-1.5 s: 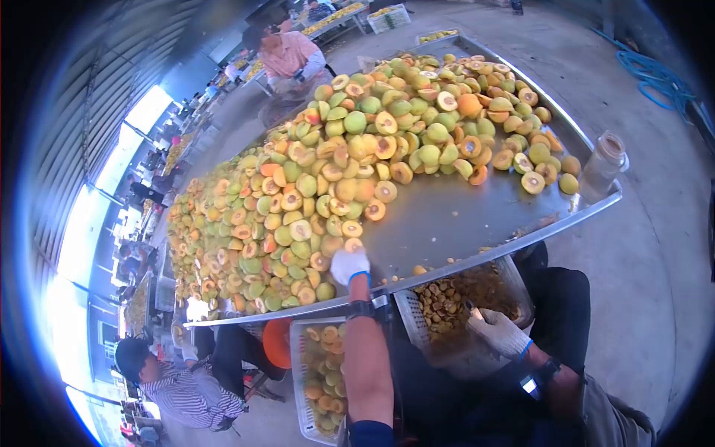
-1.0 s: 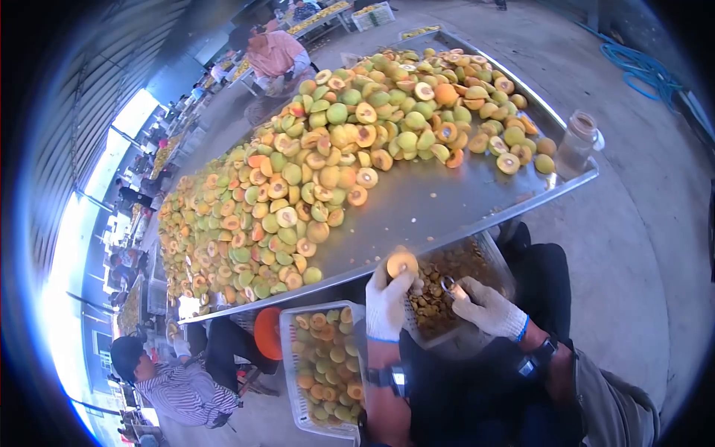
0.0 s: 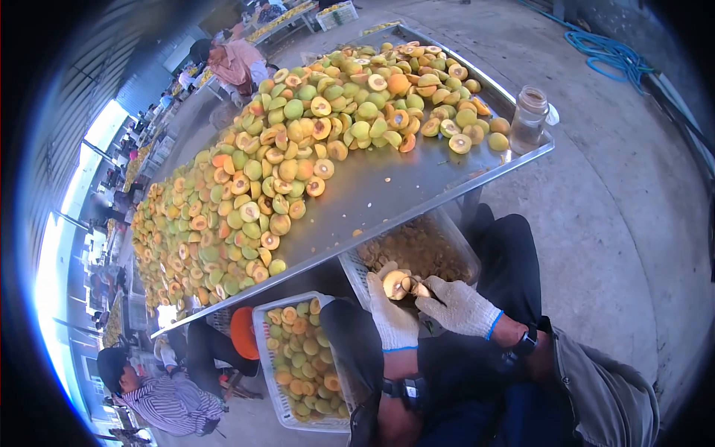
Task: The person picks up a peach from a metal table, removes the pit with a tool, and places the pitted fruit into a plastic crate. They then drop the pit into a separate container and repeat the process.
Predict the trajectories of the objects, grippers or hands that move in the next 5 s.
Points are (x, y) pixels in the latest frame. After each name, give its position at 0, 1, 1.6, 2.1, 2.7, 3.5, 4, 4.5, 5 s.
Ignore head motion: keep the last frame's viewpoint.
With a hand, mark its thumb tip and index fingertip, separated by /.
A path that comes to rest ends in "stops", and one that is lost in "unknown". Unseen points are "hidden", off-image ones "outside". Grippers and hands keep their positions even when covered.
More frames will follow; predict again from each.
metal pitting tool: (417, 287) (402, 294) (399, 298) (403, 304) (404, 308) (420, 258) (418, 259) (418, 260) (408, 261)
yellow peach half: (397, 284) (388, 290) (388, 295) (392, 296) (389, 298) (322, 299) hidden hidden hidden
left hand: (370, 277)/(390, 266) (359, 283)/(386, 273) (358, 287)/(383, 276) (362, 280)/(391, 281) (357, 277)/(397, 291) (296, 294)/(312, 281) (270, 325)/(274, 326) (302, 310)/(295, 308) (292, 315)/(287, 313)
right hand: (422, 301)/(429, 290) (404, 305)/(405, 291) (399, 304)/(402, 290) (401, 311)/(403, 290) (400, 317)/(412, 331) (426, 262)/(429, 285) (422, 263)/(425, 283) (421, 265)/(424, 282) (409, 266)/(413, 281)

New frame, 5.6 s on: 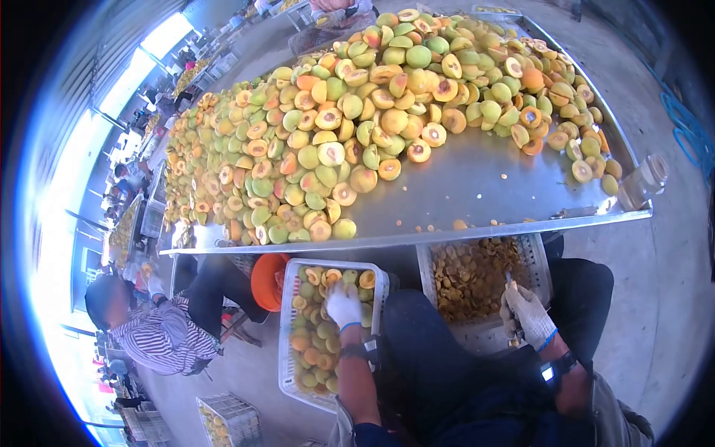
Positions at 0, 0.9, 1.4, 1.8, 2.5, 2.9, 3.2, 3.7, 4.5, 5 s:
metal pitting tool: (511, 280) (517, 287) (511, 306) (518, 307) (517, 309) (518, 312) (515, 313) (517, 318) (519, 337) (518, 337)
yellow-green peach half: (344, 229) (410, 257) (474, 284) (495, 295) (505, 299) (503, 301) (504, 304) (511, 306) (518, 325) (515, 321)
left hand: (345, 286)/(341, 281) (374, 219)/(357, 213) (460, 282)/(477, 257) (467, 284)/(500, 271) (486, 284)/(514, 280) (482, 285)/(514, 282) (485, 288)/(517, 288) (498, 285)/(525, 294) (511, 297)/(532, 322) (499, 295)/(531, 323)
right hand: (509, 287)/(508, 304) (516, 294)/(513, 312) (511, 323)/(509, 317) (518, 323)/(517, 308) (517, 322)/(518, 314) (518, 324)/(515, 315) (515, 326)/(513, 313) (512, 337)/(507, 326) (515, 343)/(520, 373) (521, 344)/(525, 367)

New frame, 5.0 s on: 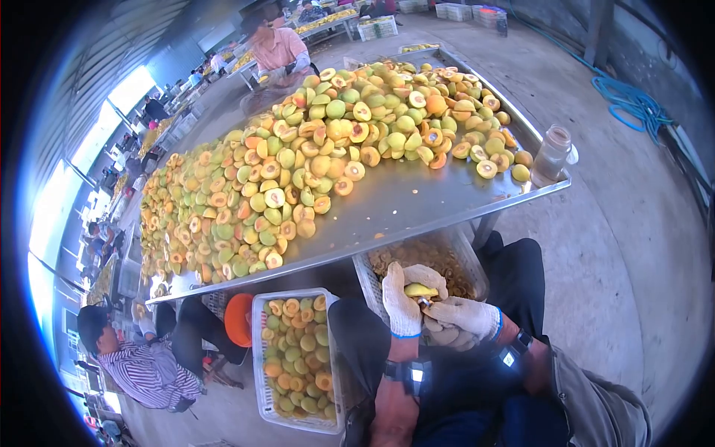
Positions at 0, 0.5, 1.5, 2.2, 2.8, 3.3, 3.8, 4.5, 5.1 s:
metal pitting tool: (425, 303) (437, 261) (422, 278) (424, 282) (403, 274) (407, 281) (411, 288) (413, 297) (413, 306)
yellow-green peach half: (420, 291) (381, 277) hidden hidden hidden hidden hidden hidden hidden
yellow peach half: (306, 228) (306, 228) (306, 228) (315, 219) (380, 270) (395, 278) (402, 283) (405, 286) (405, 296)
left hand: (391, 267)/(432, 288) (350, 264)/(373, 258) (271, 290)/(270, 286) (311, 212)/(311, 209) (361, 263)/(376, 245) (372, 262)/(396, 260) (379, 265)/(398, 264) (379, 263)/(410, 277) (387, 271)/(416, 297)
right hand: (430, 308)/(442, 329) (441, 269)/(442, 292) (422, 282)/(423, 298) (421, 286)/(424, 299) (406, 280)/(409, 288) (405, 289)/(413, 280) (410, 297)/(418, 283) (411, 301)/(413, 315) (417, 310)/(430, 325)

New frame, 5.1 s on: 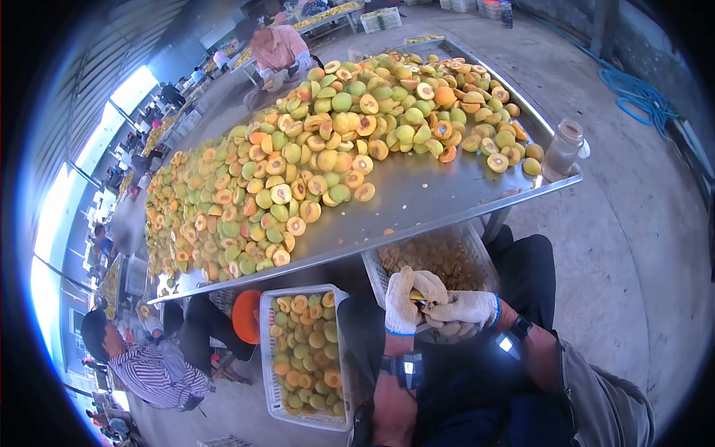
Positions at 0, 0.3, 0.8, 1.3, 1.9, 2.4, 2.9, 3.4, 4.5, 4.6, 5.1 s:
metal pitting tool: (425, 306) (431, 302) (452, 268) (444, 276) (429, 283) (444, 276) (438, 285) (447, 267) (454, 260) (455, 260) (451, 276)
yellow peach half: (311, 211) (311, 211) (311, 211) (311, 211) (311, 211) (311, 211) (313, 207) (340, 212) (431, 262) (432, 263) (423, 270)
left hand: (399, 270)/(428, 297) (394, 260)/(424, 279) (343, 281)/(336, 271) (284, 352)/(276, 350) (293, 350)/(293, 350) (308, 213)/(302, 213) (312, 206)/(299, 211) (340, 210)/(331, 208) (420, 262)/(431, 250) (419, 262)/(431, 251) (395, 264)/(416, 253)
right hand: (428, 310)/(441, 325) (433, 310)/(445, 324) (452, 266)/(453, 284) (440, 277)/(444, 291) (428, 290)/(433, 300) (438, 283)/(443, 295) (434, 295)/(439, 302) (440, 283)/(442, 279) (450, 265)/(454, 258) (448, 267)/(455, 259) (450, 291)/(459, 280)

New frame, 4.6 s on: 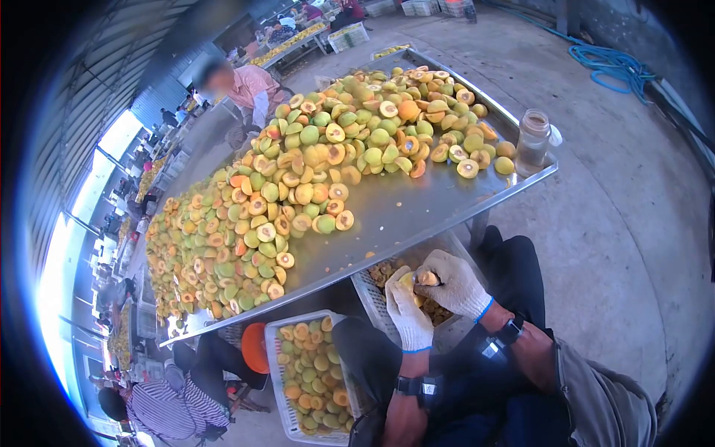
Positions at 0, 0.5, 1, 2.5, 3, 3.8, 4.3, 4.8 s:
metal pitting tool: (426, 277) (428, 291) (410, 296) (417, 313) (417, 319) (424, 312) (433, 280) (435, 284)
yellow peach half: (407, 282) (401, 289) (397, 296) (407, 300) (410, 305) (408, 297) (371, 308) hidden
left hand: (392, 284)/(405, 271) (373, 288)/(393, 274) (374, 290)/(389, 277) (374, 288)/(407, 284) (376, 292)/(413, 290) (385, 282)/(414, 280) (354, 307)/(361, 291) (305, 372)/(292, 373)
right hand: (420, 285)/(426, 276) (427, 307)/(437, 293) (410, 306)/(418, 296) (408, 326)/(417, 334) (409, 328)/(427, 347) (426, 312)/(439, 329) (430, 286)/(434, 302) (430, 284)/(432, 299)

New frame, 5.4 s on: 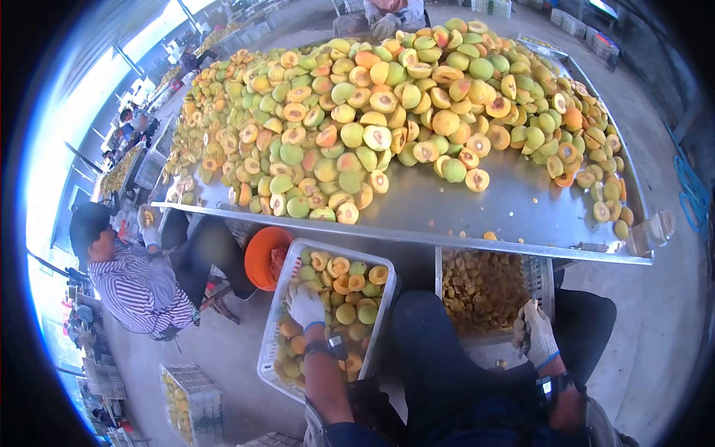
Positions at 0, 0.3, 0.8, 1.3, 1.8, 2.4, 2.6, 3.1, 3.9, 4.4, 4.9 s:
metal pitting tool: (533, 304) (527, 305) (531, 303) (536, 309) (549, 308) (549, 310) (544, 311) (539, 314) (536, 323) (541, 335) (543, 350)
peach half with reddish center: (477, 180) (477, 180) (477, 180) (483, 178) (510, 228) (531, 296) (533, 301) (533, 305) (551, 319) (562, 333) (557, 346)
left hand: (311, 290)/(305, 286) (316, 293)/(310, 294) (391, 225)/(384, 217) (481, 173)/(468, 168) (513, 226)/(510, 215) (519, 285)/(525, 269) (516, 281)/(530, 274) (512, 283)/(533, 283) (543, 296)/(550, 298) (556, 307)/(563, 317) (565, 327)/(559, 345)
right hand: (530, 302)/(524, 316) (520, 306)/(517, 318) (529, 308)/(517, 317) (537, 313)/(521, 320) (548, 315)/(537, 316) (550, 325)/(551, 318) (546, 325)/(545, 319) (541, 325)/(540, 317) (534, 336)/(535, 305) (543, 344)/(526, 348) (545, 354)/(535, 374)

